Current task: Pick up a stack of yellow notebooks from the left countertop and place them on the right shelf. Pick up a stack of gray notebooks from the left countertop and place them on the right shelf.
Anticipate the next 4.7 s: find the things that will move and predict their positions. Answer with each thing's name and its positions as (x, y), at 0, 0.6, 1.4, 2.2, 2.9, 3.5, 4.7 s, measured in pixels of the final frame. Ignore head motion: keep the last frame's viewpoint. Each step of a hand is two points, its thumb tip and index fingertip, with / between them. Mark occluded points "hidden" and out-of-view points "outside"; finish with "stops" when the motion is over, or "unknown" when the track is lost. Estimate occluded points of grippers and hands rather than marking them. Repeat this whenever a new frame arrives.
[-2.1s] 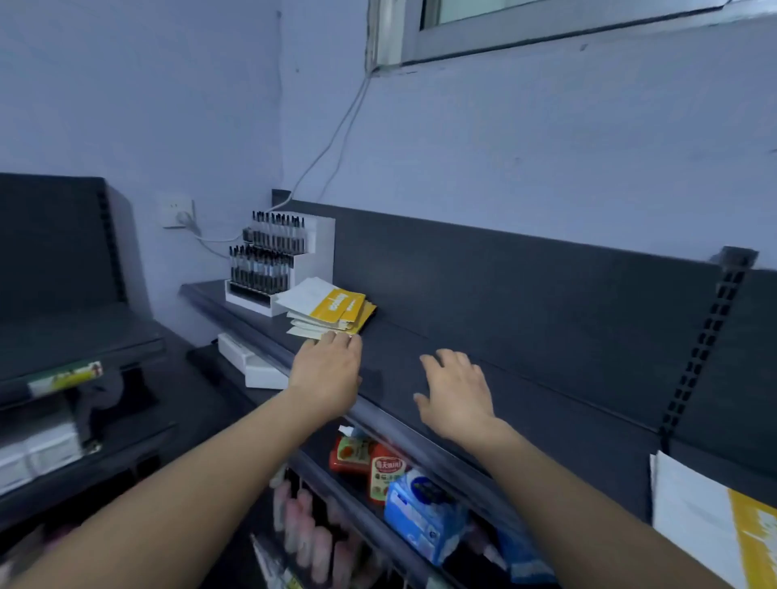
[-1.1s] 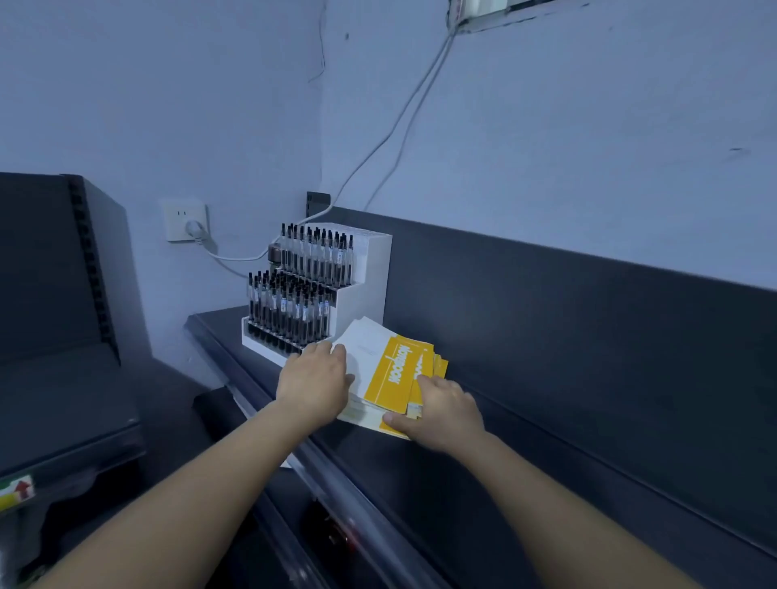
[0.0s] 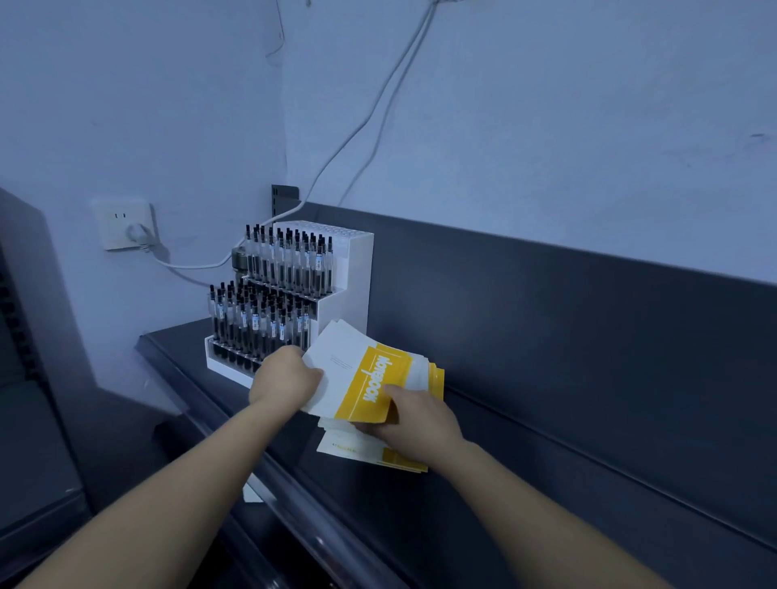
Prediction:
stack of yellow and white notebooks: (357, 375) (364, 362) (579, 447) outside hidden hidden hidden
left hand: (314, 367)/(308, 370) (327, 358)/(329, 360) (505, 413)/(491, 403) outside outside outside (393, 526)/(375, 478)
right hand: (356, 419)/(382, 408) (388, 398)/(385, 381) (625, 478)/(623, 468) outside unknown

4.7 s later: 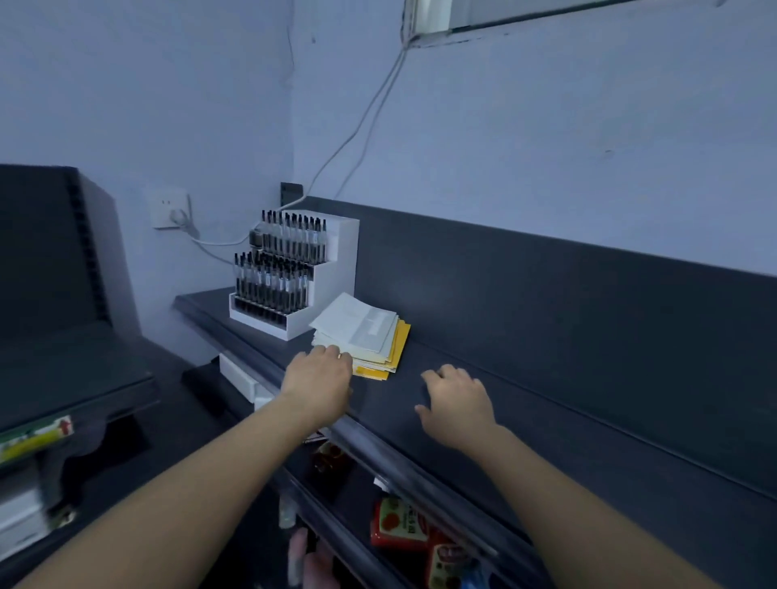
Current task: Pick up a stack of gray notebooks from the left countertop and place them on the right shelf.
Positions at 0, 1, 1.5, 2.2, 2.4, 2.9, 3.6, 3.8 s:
stack of gray and white notebooks: (357, 324) (349, 325) (348, 314) (359, 320) (359, 314) (368, 304) (367, 307) (365, 314)
left hand: (352, 381)/(344, 359) (327, 315)/(314, 311) (310, 299)/(310, 297) (323, 280)/(333, 283) (328, 277)/(319, 252) (312, 313)/(312, 318) (317, 297)/(316, 303) (315, 296)/(317, 300)
right hand: (415, 399)/(424, 372) (350, 356)/(363, 316) (345, 352)/(364, 323) (380, 309)/(384, 269) (385, 302)/(380, 297) (403, 279)/(398, 278) (408, 291)/(403, 290) (405, 288)/(398, 286)

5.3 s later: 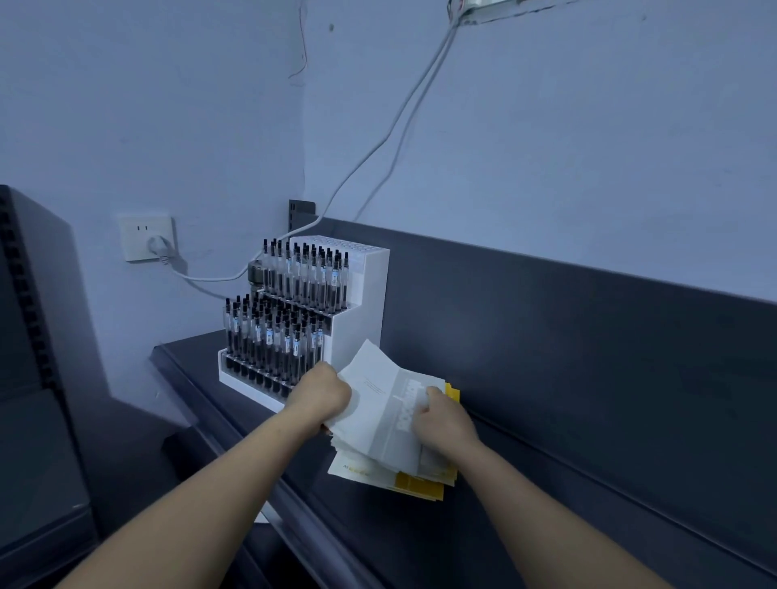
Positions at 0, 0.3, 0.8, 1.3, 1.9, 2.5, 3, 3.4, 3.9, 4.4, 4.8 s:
stack of gray and white notebooks: (384, 407) (378, 396) (373, 397) (374, 378) (503, 419) outside hidden hidden hidden hidden hidden
left hand: (333, 385)/(339, 384) (330, 377)/(323, 383) (336, 394)/(331, 392) (336, 388)/(334, 383) (454, 428)/(458, 416) outside unknown
right hand: (425, 410)/(426, 411) (385, 407)/(403, 388) (372, 422)/(403, 409) (418, 393)/(420, 394) (545, 457)/(564, 423) unknown

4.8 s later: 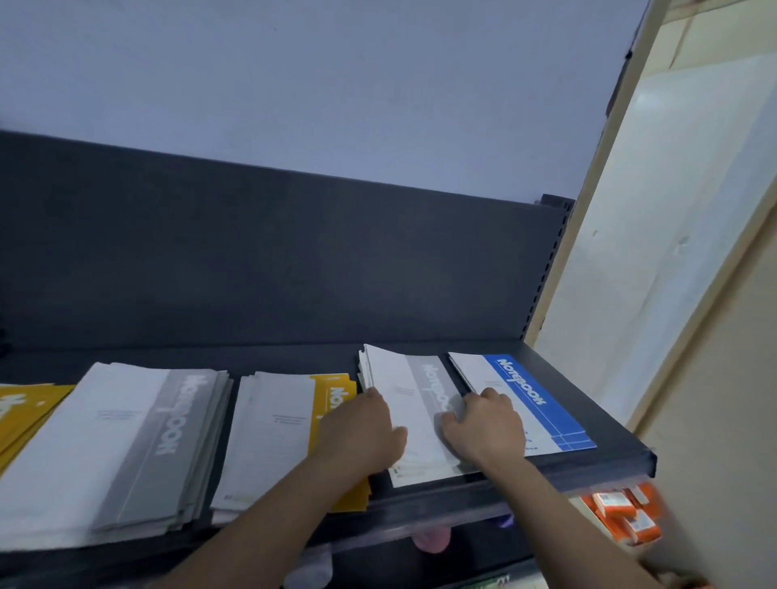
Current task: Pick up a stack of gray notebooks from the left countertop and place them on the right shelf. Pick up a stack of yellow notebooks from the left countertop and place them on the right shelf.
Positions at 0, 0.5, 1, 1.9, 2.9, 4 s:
left hand: (401, 419)/(374, 401) (281, 406)/(258, 375) outside unknown
right hand: (447, 407)/(462, 407) (349, 397)/(355, 359) outside unknown

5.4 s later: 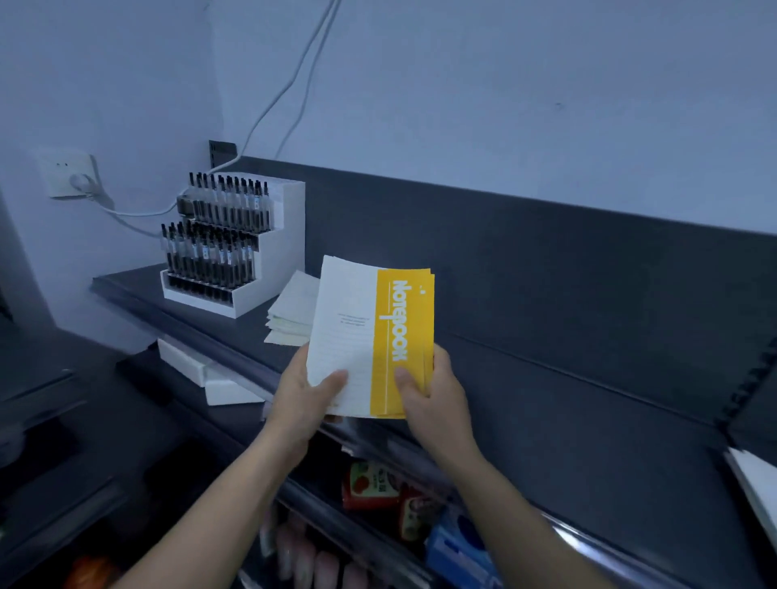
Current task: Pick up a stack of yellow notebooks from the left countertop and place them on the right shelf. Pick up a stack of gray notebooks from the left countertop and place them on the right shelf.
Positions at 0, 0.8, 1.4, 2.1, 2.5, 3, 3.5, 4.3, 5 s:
stack of yellow and white notebooks: (371, 340) (743, 484) outside outside stops
stack of gray and white notebooks: (296, 300) (296, 300) (296, 300) (296, 300) (296, 300) (296, 300) (296, 300) (321, 309) (305, 302)
left hand: (344, 370)/(338, 342) (704, 521)/(668, 458) outside outside/(772, 551) (673, 493)/(635, 467) (439, 428)/(417, 407) (283, 365)/(280, 349) (290, 301)/(280, 297) (273, 294)/(272, 283)
right hand: (399, 363)/(408, 345) outside outside outside outside/(774, 496) (510, 443)/(513, 412) (358, 376)/(368, 350) (315, 318)/(336, 318) (299, 310)/(326, 294)

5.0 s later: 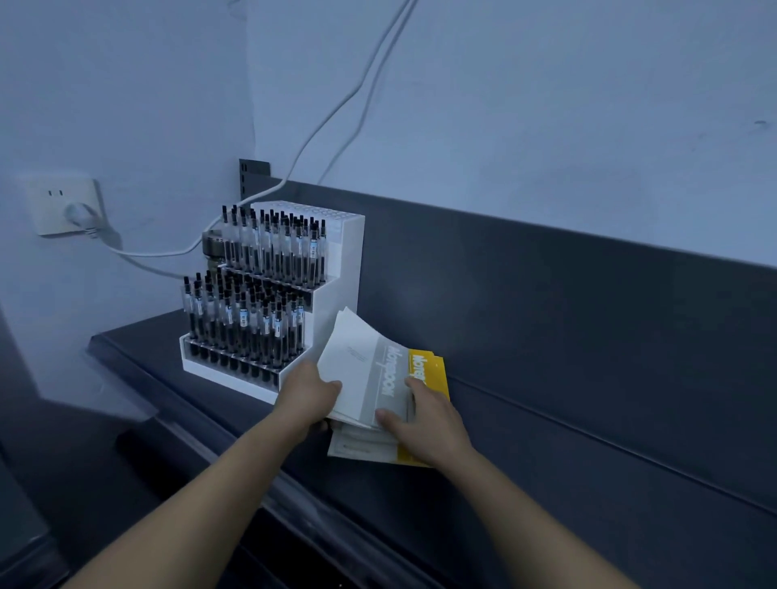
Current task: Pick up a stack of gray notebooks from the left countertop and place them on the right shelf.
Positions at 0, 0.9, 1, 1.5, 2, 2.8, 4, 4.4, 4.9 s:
stack of gray and white notebooks: (363, 370) (560, 417) (621, 444) outside hidden hidden hidden hidden hidden
left hand: (336, 378)/(331, 358) (511, 442)/(508, 416) (566, 471)/(563, 441) outside outside unknown
right hand: (377, 407)/(406, 375) (635, 493)/(631, 470) (715, 535)/(707, 509) outside unknown

